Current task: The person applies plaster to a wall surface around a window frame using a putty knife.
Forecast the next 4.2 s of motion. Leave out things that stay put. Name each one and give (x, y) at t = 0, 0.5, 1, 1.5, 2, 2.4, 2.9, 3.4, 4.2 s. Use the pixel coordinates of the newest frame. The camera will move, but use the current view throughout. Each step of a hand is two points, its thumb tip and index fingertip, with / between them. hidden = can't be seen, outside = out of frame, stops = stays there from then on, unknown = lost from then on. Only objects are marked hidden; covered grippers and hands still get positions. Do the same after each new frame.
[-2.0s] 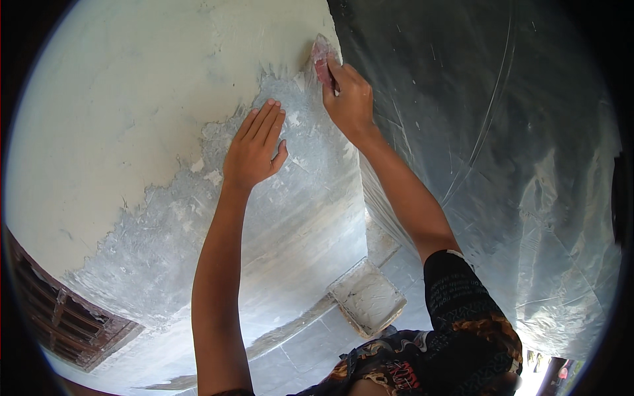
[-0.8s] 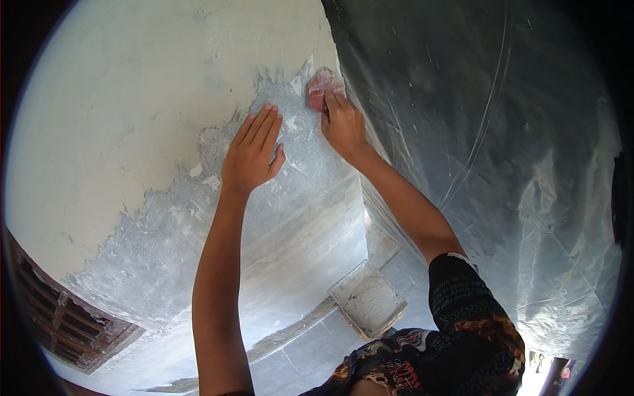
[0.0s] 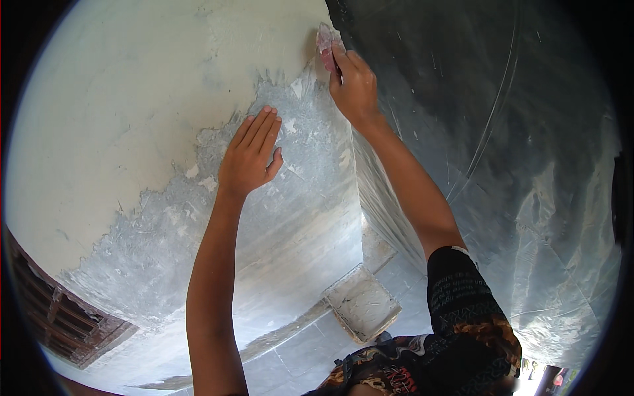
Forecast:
red plastic putty knife: (329, 48) (324, 42) (328, 40) (330, 43) (326, 54) (331, 47) (322, 44) (324, 47) (312, 69)
right hand: (336, 76)/(333, 52) (331, 74)/(327, 50) (332, 69)/(329, 49) (332, 73)/(332, 52) (330, 83)/(327, 60) (331, 80)/(326, 56) (329, 77)/(326, 51) (329, 73)/(327, 50) (321, 98)/(315, 70)

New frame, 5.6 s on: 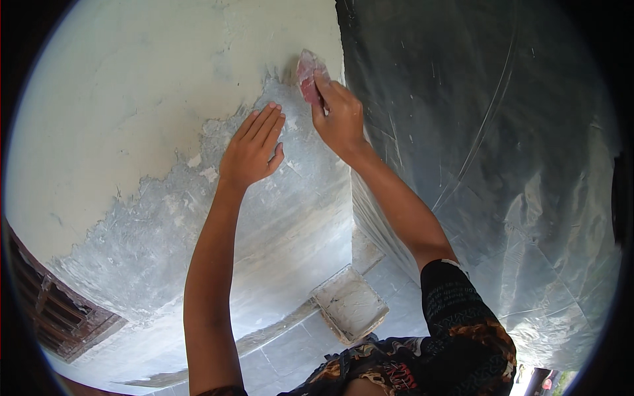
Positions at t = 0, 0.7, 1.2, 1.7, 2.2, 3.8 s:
red plastic putty knife: (311, 76) (336, 64) (329, 79) (328, 87) (326, 97) (324, 94)
right hand: (317, 103)/(315, 77) (336, 87)/(337, 66) (329, 100)/(329, 77) (329, 110)/(329, 87) (323, 121)/(325, 96) (323, 121)/(323, 96)

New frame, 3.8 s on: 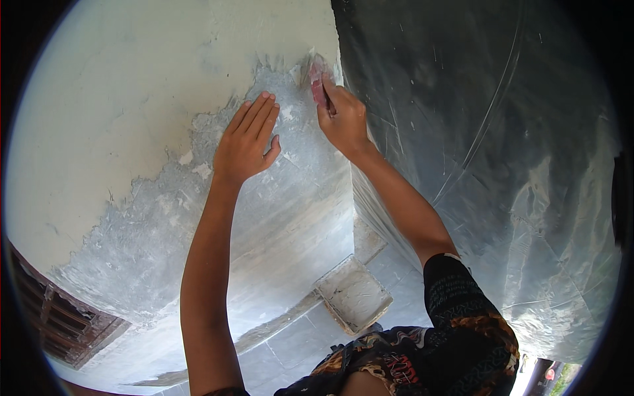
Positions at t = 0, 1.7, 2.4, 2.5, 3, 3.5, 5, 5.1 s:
red plastic putty knife: (319, 82) (319, 78) (329, 67) (330, 48) (319, 52) (330, 66) (320, 80) (314, 117)
right hand: (319, 110)/(318, 84) (320, 100)/(320, 75) (327, 94)/(329, 67) (329, 77)/(331, 51) (322, 82)/(323, 55) (331, 90)/(331, 66) (321, 105)/(319, 80) (316, 134)/(312, 111)

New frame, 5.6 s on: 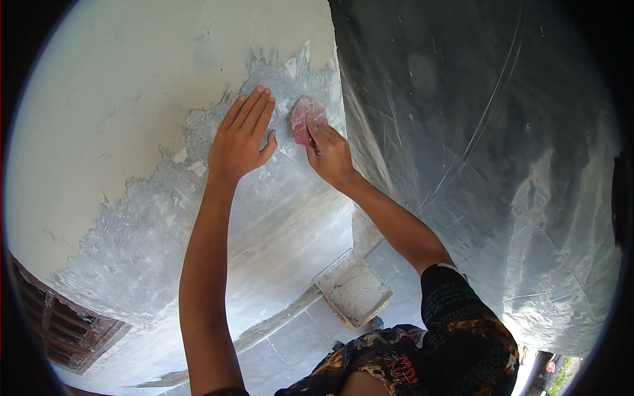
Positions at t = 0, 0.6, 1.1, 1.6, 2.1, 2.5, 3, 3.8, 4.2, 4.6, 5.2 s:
red plastic putty knife: (308, 120) (313, 114) (315, 96) (322, 94) (323, 80) (319, 147) (366, 221) (355, 298) (325, 296) (321, 298) (313, 309)
right hand: (315, 134)/(312, 106) (317, 132)/(315, 104) (317, 116)/(317, 88) (321, 116)/(322, 89) (320, 105)/(323, 78) (320, 163)/(318, 151) (373, 223)/(366, 224) (353, 301)/(352, 300) (326, 302)/(325, 299) (323, 305)/(322, 302) (316, 315)/(315, 312)

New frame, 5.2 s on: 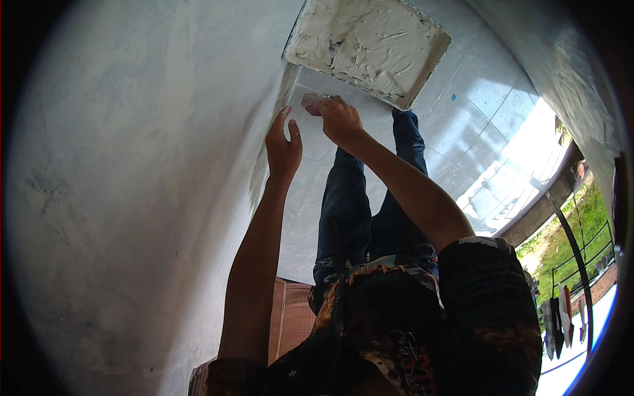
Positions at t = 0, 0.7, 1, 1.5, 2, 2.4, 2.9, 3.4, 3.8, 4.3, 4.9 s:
red plastic putty knife: (315, 104) (335, 97) (338, 137) (412, 81) (401, 75) (389, 85) (394, 88) (382, 118) (293, 276) (225, 370) outside
left hand: (292, 122)/(288, 107) (290, 129)/(287, 115) (289, 130)/(287, 116) (300, 130)/(298, 117) (338, 131)/(334, 117) (337, 140)/(332, 126) (336, 147)/(329, 133) (318, 174)/(305, 156) (264, 263)/(246, 250) (218, 354)/(202, 353) outside
right hand: (327, 113)/(322, 107) (330, 103)/(330, 108) (337, 140)/(337, 141) (421, 83)/(419, 79) (409, 75)/(403, 65) (394, 82)/(389, 70) (402, 88)/(391, 79) (402, 122)/(372, 101) (315, 287)/(285, 260) (238, 374)/(218, 366) outside

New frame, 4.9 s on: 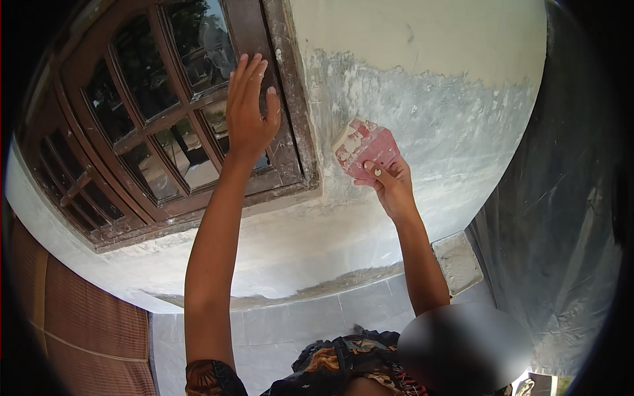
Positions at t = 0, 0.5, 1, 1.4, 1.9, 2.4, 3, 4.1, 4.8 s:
red plastic putty knife: (366, 151) (363, 86) (336, 75) (326, 100) (321, 104) (311, 117) (317, 129) (338, 80) (329, 92)
left hand: (267, 88)/(264, 63) outside outside outside outside outside outside (282, 44)/(280, 11) unknown
right hand: (367, 161)/(364, 147) (353, 100)/(363, 85) (345, 96)/(337, 71) (334, 121)/(324, 96) (331, 124)/(320, 97) (322, 134)/(311, 106) (329, 145)/(319, 117) (344, 112)/(331, 79) (341, 111)/(322, 84)

